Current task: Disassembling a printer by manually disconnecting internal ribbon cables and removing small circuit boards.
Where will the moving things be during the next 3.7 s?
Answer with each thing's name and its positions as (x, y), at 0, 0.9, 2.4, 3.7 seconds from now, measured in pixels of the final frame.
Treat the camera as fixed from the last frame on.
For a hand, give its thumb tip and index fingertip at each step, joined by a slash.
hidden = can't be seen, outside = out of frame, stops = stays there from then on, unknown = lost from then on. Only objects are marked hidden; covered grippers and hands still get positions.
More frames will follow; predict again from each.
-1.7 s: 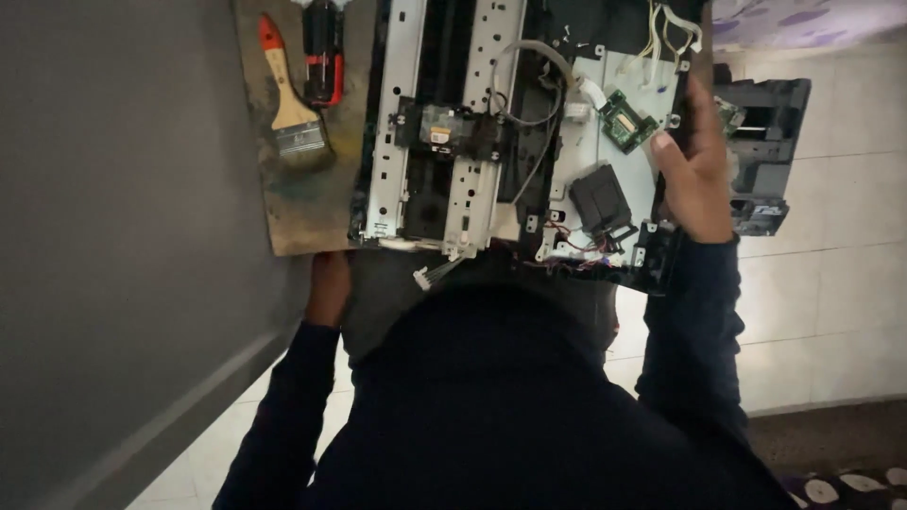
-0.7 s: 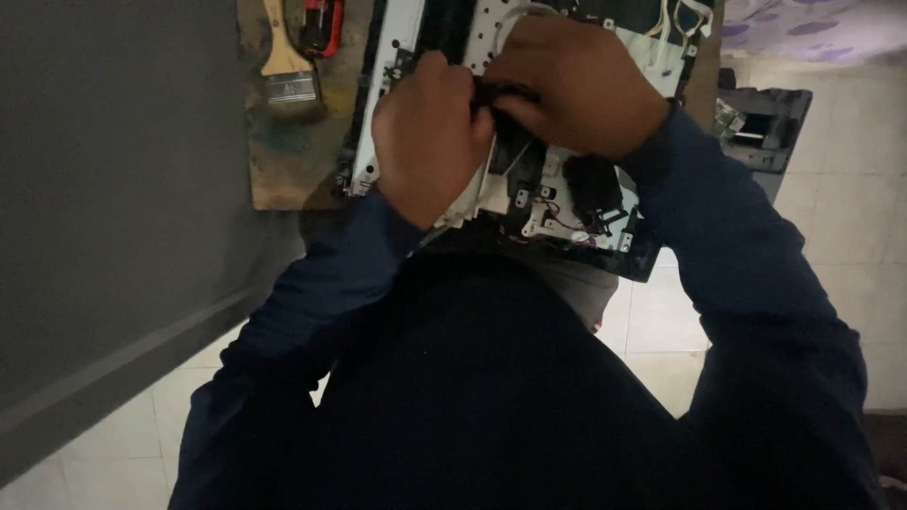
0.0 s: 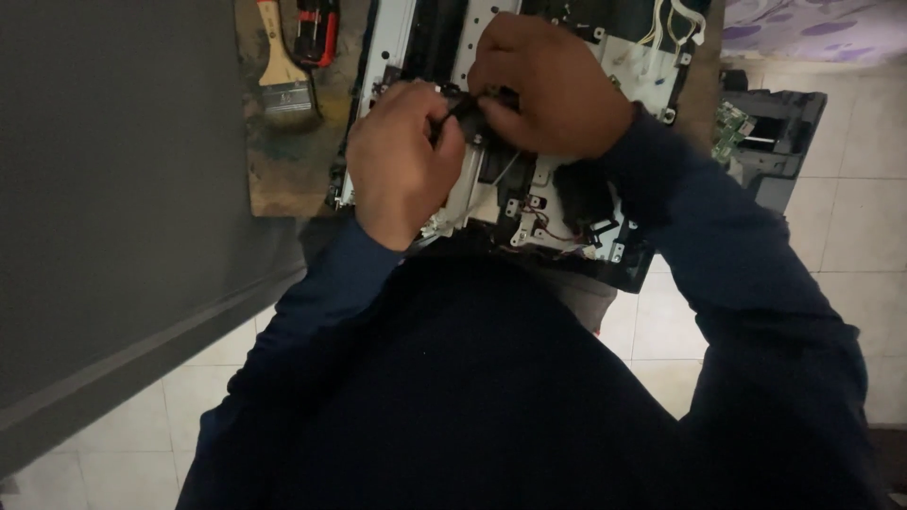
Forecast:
black plastic module with label and thin wires: (456, 108) hidden hidden (439, 122)
left hand: (446, 124)/(435, 135) (449, 117)/(450, 108) (466, 127)/(450, 123) (444, 145)/(439, 140)
right hand: (482, 92)/(477, 94) (458, 95)/(465, 94) (473, 100)/(460, 96) (469, 95)/(472, 106)

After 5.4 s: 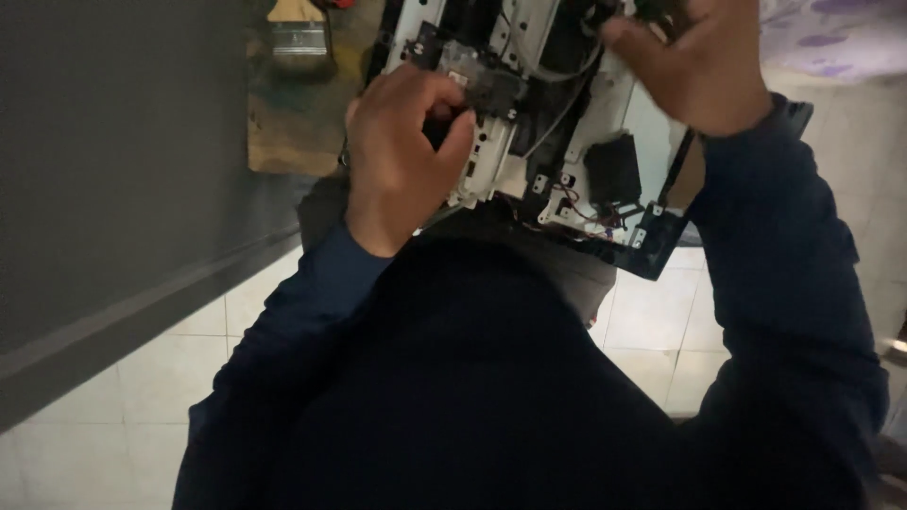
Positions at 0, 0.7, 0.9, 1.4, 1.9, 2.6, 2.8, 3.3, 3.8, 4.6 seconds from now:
grey cable with white connector: (529, 153) (524, 152) (520, 159) (512, 205) (524, 204) (521, 190) (511, 220) (505, 206) (475, 179) (475, 179)
left hand: (469, 113)/(460, 109) (428, 248)/(415, 241) (426, 245)/(416, 226) (450, 255)/(451, 252) (477, 273)/(496, 252) (502, 261)/(504, 258) (494, 252)/(498, 247) (472, 227)/(478, 203) (498, 189)/(499, 194) (387, 65)/(379, 28)
right hand: (602, 24)/outside (547, 194)/(534, 154) (510, 240)/(496, 218) (495, 224)/(488, 214) (502, 221)/(506, 219) (532, 205)/(526, 199) (513, 215)/(508, 209) (513, 242)/(515, 186) (544, 173)/(554, 110) (511, 127)/(526, 75)

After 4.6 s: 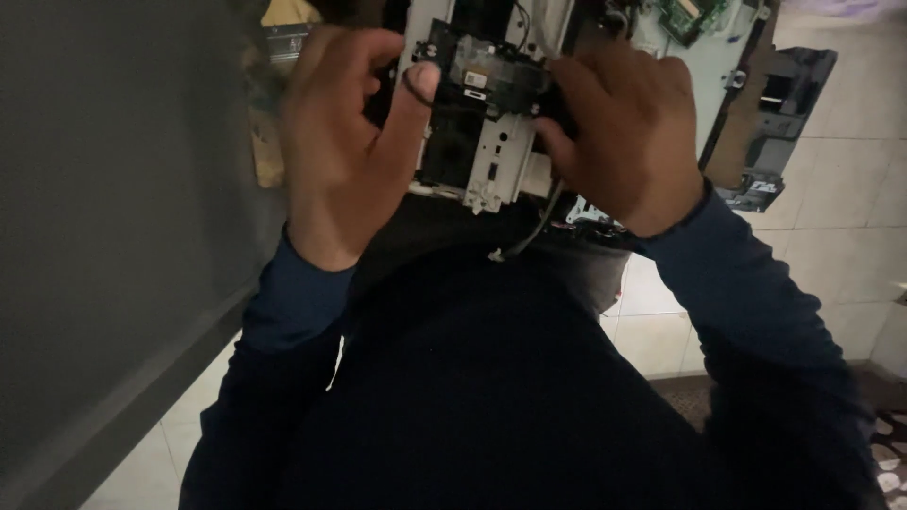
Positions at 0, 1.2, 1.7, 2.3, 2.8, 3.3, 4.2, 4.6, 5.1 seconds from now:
black plastic module with label and thin wires: (489, 78) (493, 87) (485, 114) (480, 144) (477, 165) (476, 164) (469, 167) stops
left hand: (417, 87)/(402, 42) (446, 46)/(410, 103) (441, 84)/(404, 133) (440, 110)/(399, 158) (435, 120)/(409, 153) (426, 124)/(419, 140) (423, 131)/(405, 149) (425, 140)/(411, 150) (417, 146)/(408, 144)
right hand: (538, 123)/(555, 68) (520, 123)/(533, 80) (517, 144)/(529, 92) (511, 183)/(521, 127) (496, 207)/(514, 148) (522, 207)/(539, 149) (502, 198)/(516, 153) (499, 190)/(514, 150) (509, 194)/(517, 154)

